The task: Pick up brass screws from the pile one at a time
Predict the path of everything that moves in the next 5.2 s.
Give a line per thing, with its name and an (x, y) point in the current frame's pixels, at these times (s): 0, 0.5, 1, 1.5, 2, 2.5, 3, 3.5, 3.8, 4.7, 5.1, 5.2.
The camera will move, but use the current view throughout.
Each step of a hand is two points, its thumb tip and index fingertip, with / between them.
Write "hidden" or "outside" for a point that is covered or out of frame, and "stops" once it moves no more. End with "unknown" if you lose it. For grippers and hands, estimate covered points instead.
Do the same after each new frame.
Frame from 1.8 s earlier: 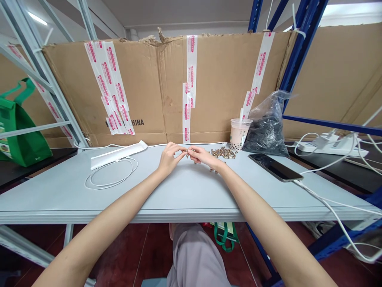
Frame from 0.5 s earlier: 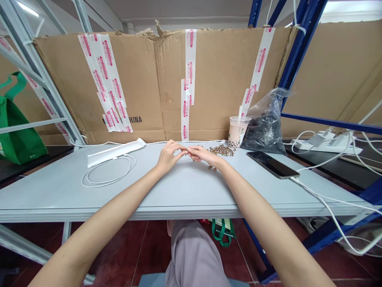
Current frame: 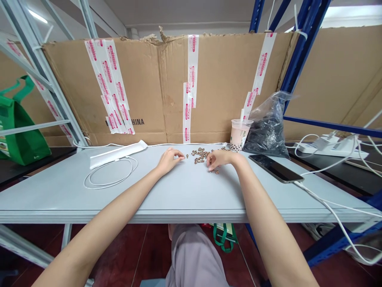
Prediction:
small brass screw: hidden (212, 169) (203, 167) (194, 161) (188, 156) (187, 155) (187, 154) (188, 157) (188, 158) (187, 153) stops
left hand: (184, 158)/(184, 158) (166, 157)/(166, 154) (173, 158)/(174, 159) (174, 157)/(174, 160) (187, 153)/(187, 155) (186, 152)/(187, 154) (187, 153)/(187, 153) (188, 158)/(189, 156) (189, 158)/(189, 157) (187, 154)/(187, 154) stops
right hand: (209, 170)/(209, 167) (214, 171)/(211, 171) (207, 167)/(205, 168) (194, 159)/(194, 160) (187, 157)/(190, 156) (186, 157)/(190, 156) (186, 156)/(189, 150) (188, 157)/(191, 155) (187, 156)/(191, 156) (188, 152)/(190, 158) stops

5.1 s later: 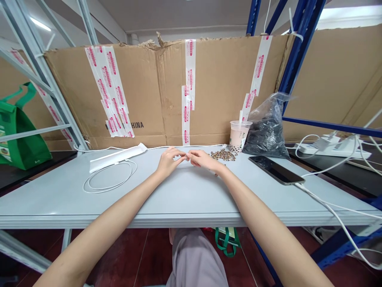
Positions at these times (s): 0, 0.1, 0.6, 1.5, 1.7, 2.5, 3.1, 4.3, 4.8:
small brass screw: hidden hidden hidden hidden hidden hidden (210, 169) (194, 164) (186, 161)
left hand: (187, 157)/(187, 157) (187, 157)/(187, 157) (187, 156)/(187, 156) (186, 156)/(187, 156) (188, 158)/(188, 157) (188, 159)/(188, 158) (183, 160)/(182, 161) (161, 161)/(162, 162) (174, 156)/(175, 158)
right hand: (187, 154)/(190, 162) (187, 155)/(190, 162) (187, 156)/(191, 161) (187, 154)/(191, 160) (187, 153)/(194, 161) (187, 154)/(193, 162) (213, 170)/(212, 167) (198, 164)/(197, 165) (187, 161)/(188, 161)

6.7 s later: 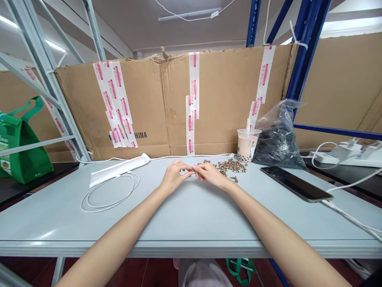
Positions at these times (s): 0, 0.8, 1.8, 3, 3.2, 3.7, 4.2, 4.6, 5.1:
small brass screw: (194, 170) (194, 172) (196, 174) (196, 181) (195, 182) (193, 178) (193, 178) (193, 178) hidden
small brass screw: hidden hidden hidden hidden (221, 189) (209, 179) (198, 175) (195, 173) (194, 170)
left hand: (193, 172)/(195, 170) (195, 173)/(195, 171) (195, 174)/(196, 172) (196, 181)/(196, 180) (196, 182)/(196, 179) (176, 172)/(180, 169) (175, 172)/(177, 176) (185, 170)/(187, 170) (192, 170)/(193, 166)
right hand: (194, 166)/(199, 178) (193, 168)/(200, 179) (194, 169)/(202, 179) (221, 187)/(230, 186) (223, 193)/(230, 192) (212, 182)/(213, 183) (199, 178)/(198, 176) (196, 175)/(195, 176) (195, 173)/(195, 174)

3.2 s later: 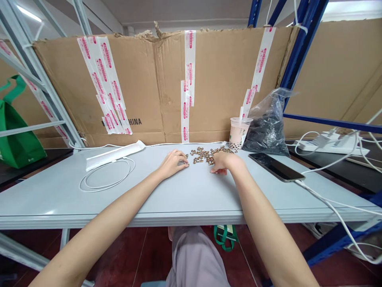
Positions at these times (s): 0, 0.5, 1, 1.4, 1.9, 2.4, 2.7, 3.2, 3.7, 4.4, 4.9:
small brass screw: (211, 171) (201, 163) (191, 160) (188, 158) (187, 155) stops
left hand: (189, 165)/(189, 163) (171, 158)/(175, 155) (170, 157)/(172, 161) (179, 155)/(181, 155) (186, 155)/(186, 152) (186, 155)/(186, 155) stops
right hand: (213, 175)/(219, 174) (203, 165)/(204, 166) (191, 162)/(191, 160) (189, 159)/(188, 160) (188, 157)/(188, 159) (185, 156)/(187, 155) (186, 155)/(188, 154) (187, 152)/(189, 155) (187, 152)/(190, 161) stops

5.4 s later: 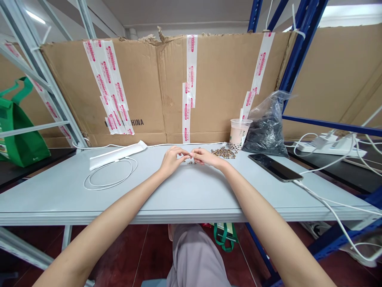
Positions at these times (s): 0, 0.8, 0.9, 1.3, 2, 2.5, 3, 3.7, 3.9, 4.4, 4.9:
small brass screw: (191, 155) (189, 157) (189, 156) (190, 155) (189, 157) (191, 167) (187, 164) (187, 164) (187, 164) hidden hidden
small brass screw: hidden hidden hidden hidden hidden (212, 163) (207, 163) (197, 154) (193, 153) (188, 159) (188, 156)
left hand: (190, 156)/(189, 156) (190, 158)/(190, 158) (190, 158)/(190, 157) (191, 157)/(190, 156) (191, 159)/(191, 158) (193, 168)/(192, 167) (180, 156)/(181, 150) (169, 157)/(172, 158) (170, 157)/(172, 160) (183, 155)/(184, 153) (186, 154)/(186, 151)
right hand: (189, 154)/(193, 160) (189, 157)/(195, 163) (189, 156)/(193, 162) (189, 153)/(195, 161) (188, 153)/(194, 163) (215, 165)/(214, 161) (210, 165)/(209, 163) (198, 153)/(199, 155) (195, 155)/(197, 155) (188, 161)/(191, 159) (188, 160)/(191, 159)

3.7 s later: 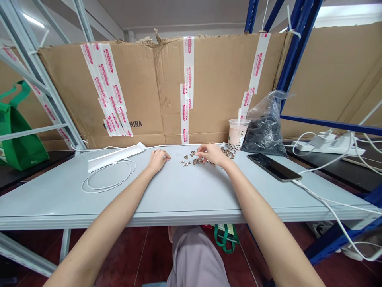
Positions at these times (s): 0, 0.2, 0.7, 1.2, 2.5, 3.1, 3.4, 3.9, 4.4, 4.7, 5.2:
small brass screw: (196, 155) (192, 154) (186, 160) (186, 157) (186, 156) (186, 154) (185, 153) (187, 153) (188, 154) (187, 154) (189, 162)
left hand: (168, 158)/(171, 160) (169, 158)/(171, 161) (182, 156)/(182, 154) (185, 156)/(184, 152) (186, 157)/(186, 156) (186, 155)/(187, 155) (186, 154)/(186, 154) (188, 156)/(188, 154) (188, 156)/(189, 154) (188, 157)/(188, 155) (191, 161)/(191, 160)
right hand: (197, 154)/(198, 156) (193, 156)/(195, 156) (186, 162)/(189, 160) (186, 161)/(190, 160) (186, 156)/(189, 156) (186, 152)/(188, 160) (186, 152)/(189, 159) (187, 153)/(190, 160) (187, 153)/(192, 160) (187, 152)/(192, 162) (198, 149)/(201, 156)

